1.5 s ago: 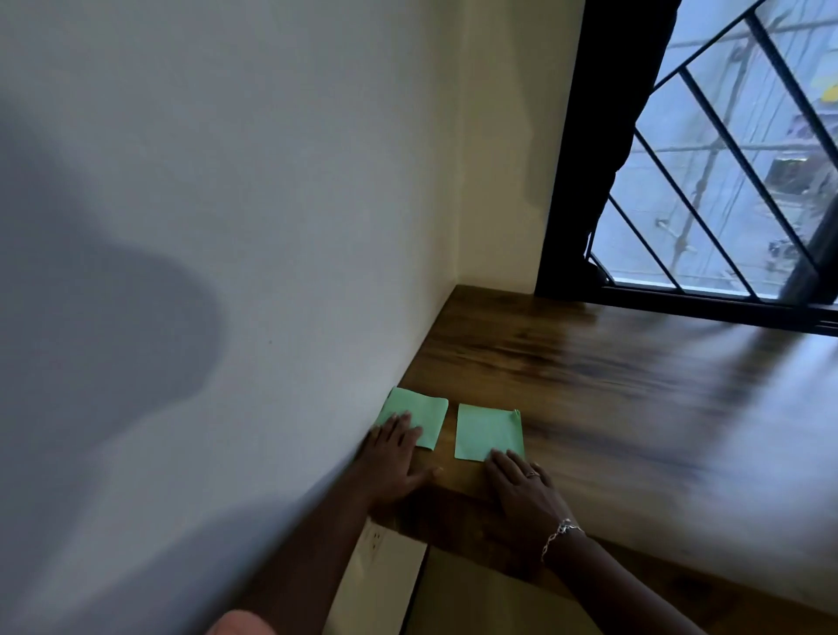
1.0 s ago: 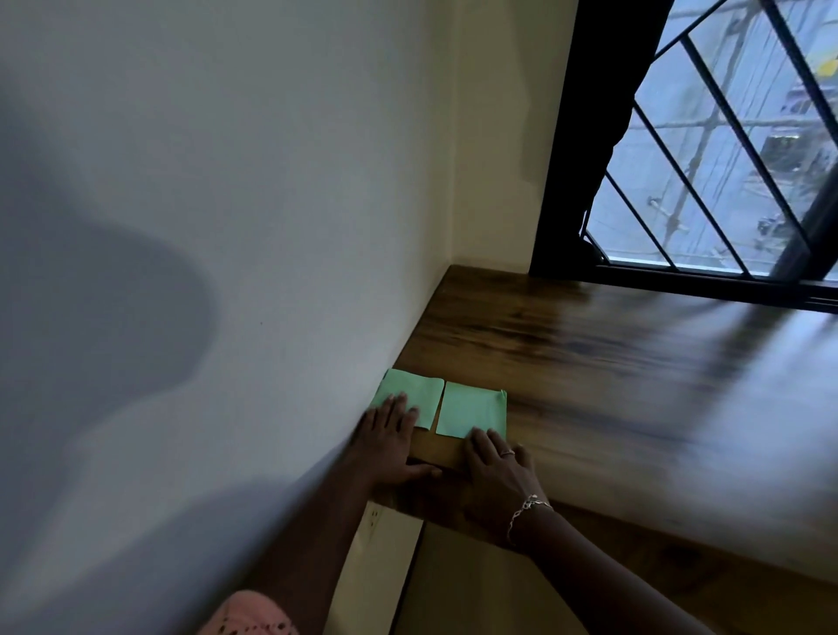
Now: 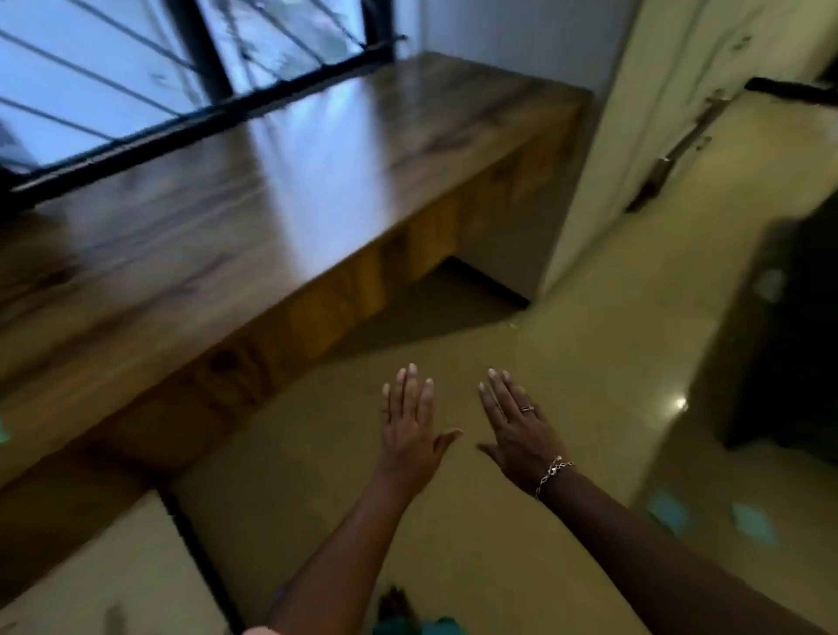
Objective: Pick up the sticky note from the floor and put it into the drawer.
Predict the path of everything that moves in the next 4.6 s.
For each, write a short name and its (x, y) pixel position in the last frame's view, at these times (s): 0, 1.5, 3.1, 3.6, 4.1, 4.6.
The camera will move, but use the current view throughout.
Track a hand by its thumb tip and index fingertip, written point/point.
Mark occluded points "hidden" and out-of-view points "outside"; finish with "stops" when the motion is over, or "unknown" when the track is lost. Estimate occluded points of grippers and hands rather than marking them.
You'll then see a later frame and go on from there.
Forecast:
yellow sticky note pad: hidden outside outside outside (655, 303) (297, 275)
green sticky note pad: hidden outside outside outside (754, 295) (376, 244)
left hand: (459, 421)/(427, 395) outside outside outside (614, 296)/(603, 284) (283, 279)/(268, 275)
right hand: (480, 482)/(486, 402) outside outside outside (781, 296)/(766, 294) (397, 243)/(396, 233)

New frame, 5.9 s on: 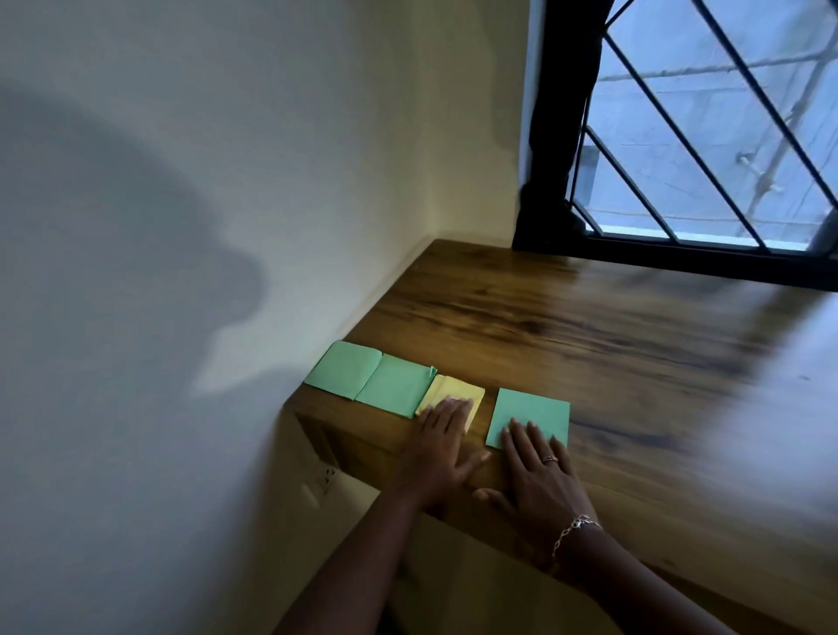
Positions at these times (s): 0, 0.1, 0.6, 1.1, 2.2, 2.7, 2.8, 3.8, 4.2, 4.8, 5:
left hand: (490, 437)/(469, 413) (488, 436)/(469, 414) (504, 466)/(486, 420) outside unknown
right hand: (483, 473)/(517, 475) (476, 478)/(517, 470) (510, 502)/(554, 462) outside unknown

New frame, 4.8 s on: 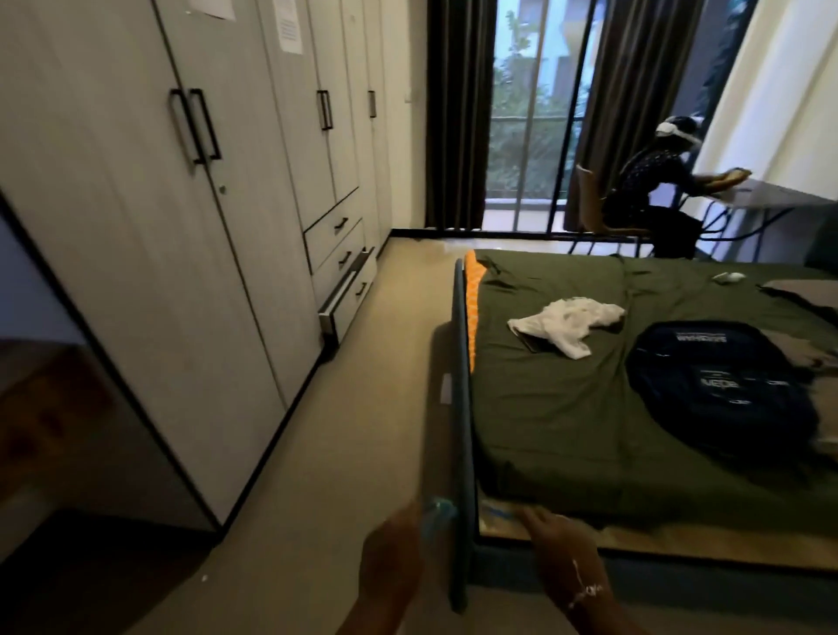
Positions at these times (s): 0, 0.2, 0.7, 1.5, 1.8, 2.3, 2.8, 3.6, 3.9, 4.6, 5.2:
blue sticky note pad: (439, 516) (318, 528) outside hidden hidden hidden hidden hidden hidden hidden hidden
blue sticky note pad: (500, 513) (393, 505) outside hidden hidden hidden hidden hidden hidden hidden hidden
left hand: (392, 526)/(403, 500) (273, 548)/(284, 512) outside unknown
right hand: (514, 542)/(492, 537) (425, 565)/(395, 534) outside unknown

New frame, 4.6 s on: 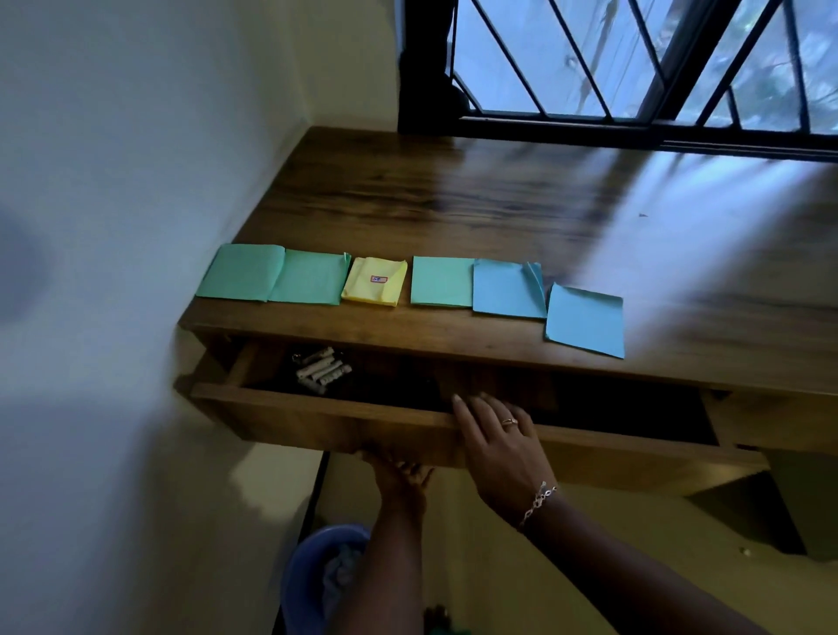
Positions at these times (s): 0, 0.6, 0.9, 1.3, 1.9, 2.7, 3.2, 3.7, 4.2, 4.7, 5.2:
blue sticky note pad: (508, 288) (508, 288) (508, 288) (508, 288) (508, 288) (514, 327) (578, 405) (553, 539) (560, 557) (541, 537) (541, 537)
blue sticky note pad: (585, 319) (585, 319) (585, 319) (585, 319) (585, 319) (596, 341) (678, 436) (668, 552) (662, 566) (687, 587) (687, 587)
wooden drawer: (465, 439) (477, 529) (483, 589) (477, 612) (478, 531) stops
left hand: (363, 448)/(399, 452) (448, 551)/(418, 519) (447, 617)/(418, 576) (445, 634)/(425, 623) (470, 473)/(454, 464) (508, 377)/(518, 335) (579, 390)/(602, 366) (575, 512)/(570, 461) (583, 555)/(588, 487) (549, 474)/(536, 414) (395, 321)/(348, 278)
right hand: (474, 463)/(458, 413) (492, 564)/(483, 511) (496, 618)/(486, 565) outside/(480, 582) (504, 468)/(507, 464) (602, 387)/(589, 379) (684, 410)/(647, 396) (657, 496)/(643, 490) (651, 540)/(622, 488) (606, 453)/(604, 435) (467, 372)/(451, 331)

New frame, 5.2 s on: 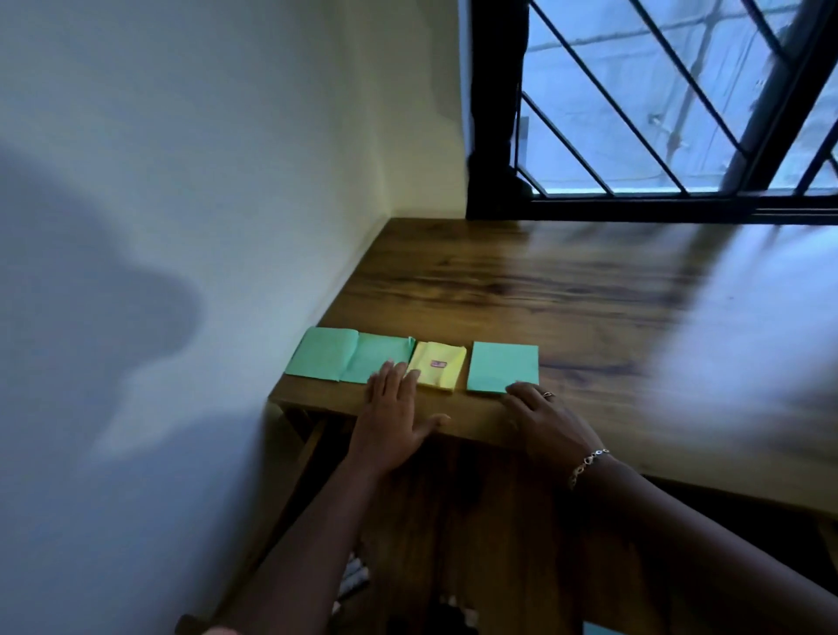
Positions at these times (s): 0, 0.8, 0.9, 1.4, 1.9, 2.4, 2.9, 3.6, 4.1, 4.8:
green sticky note: (322, 354) (318, 365) (314, 378) (315, 419) (549, 619) outside outside outside stops
green sticky note: (378, 356) (375, 364) (372, 375) (377, 419) (666, 610) outside outside outside stops
yellow sticky note pad: (436, 365) (436, 365) (436, 365) (436, 365) (436, 365) (436, 365) (436, 365) (436, 365) (444, 366) (481, 445)
green sticky note pad: (503, 367) (503, 367) (503, 367) (503, 367) (503, 367) (503, 367) (503, 367) (503, 367) (507, 365) (550, 446)
left hand: (448, 412)/(409, 363) (317, 443)/(328, 392) (313, 438)/(324, 400) (320, 436)/(333, 424) (545, 558)/(569, 538) outside/(679, 588) outside/(682, 627) (540, 495)/(519, 422) (479, 446)/(452, 361) (480, 502)/(495, 470)
right hand: (522, 464)/(506, 419) (361, 406)/(361, 369) (367, 410)/(362, 382) (381, 434)/(366, 418) (677, 560)/(644, 551) outside outside (593, 485)/(572, 445) (495, 443)/(500, 361) (569, 487)/(564, 478)

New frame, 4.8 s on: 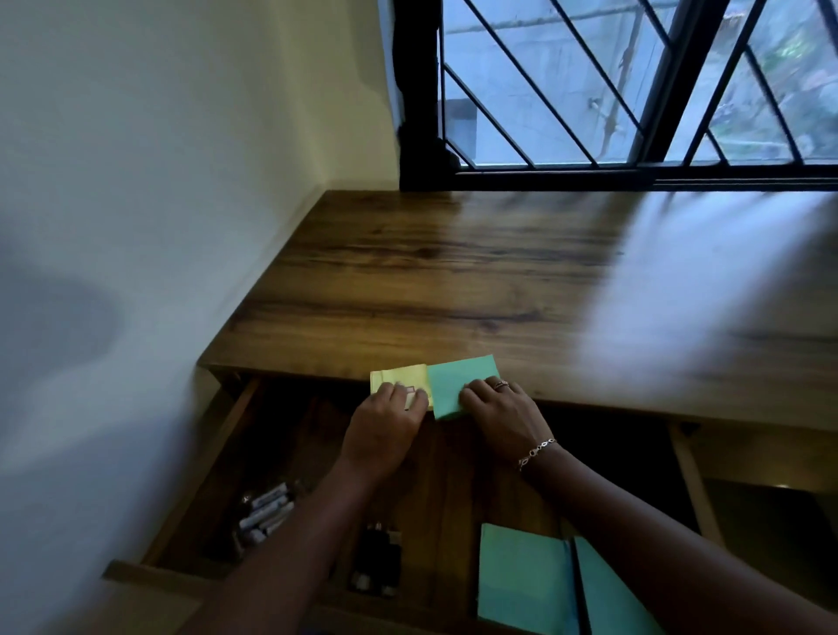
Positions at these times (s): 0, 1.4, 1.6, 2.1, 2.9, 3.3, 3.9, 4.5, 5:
yellow sticky note pad: (401, 388) (548, 604) (536, 593) (536, 593) (536, 593) (536, 593) hidden hidden hidden
green sticky note pad: (463, 385) (623, 593) (635, 558) (635, 558) (635, 558) (635, 558) hidden hidden hidden
wooden drawer: (432, 543) (432, 543) (432, 543) (430, 605) (436, 544) (440, 486) (444, 435) (440, 413) (444, 416)
left hand: (401, 438)/(414, 409) (544, 566)/(533, 505) (501, 554)/(491, 494) outside/(396, 532) (391, 585)/(393, 489) (406, 496)/(406, 416) (415, 441)/(412, 376) (407, 383)/(411, 373) (416, 393)/(415, 382)
right hand: (474, 414)/(473, 410) (617, 565)/(595, 533) (556, 568)/(545, 528) outside/(439, 553) (461, 606)/(447, 510) (469, 486)/(455, 417) (465, 414)/(465, 375) (466, 391)/(461, 369) (464, 399)/(459, 371)

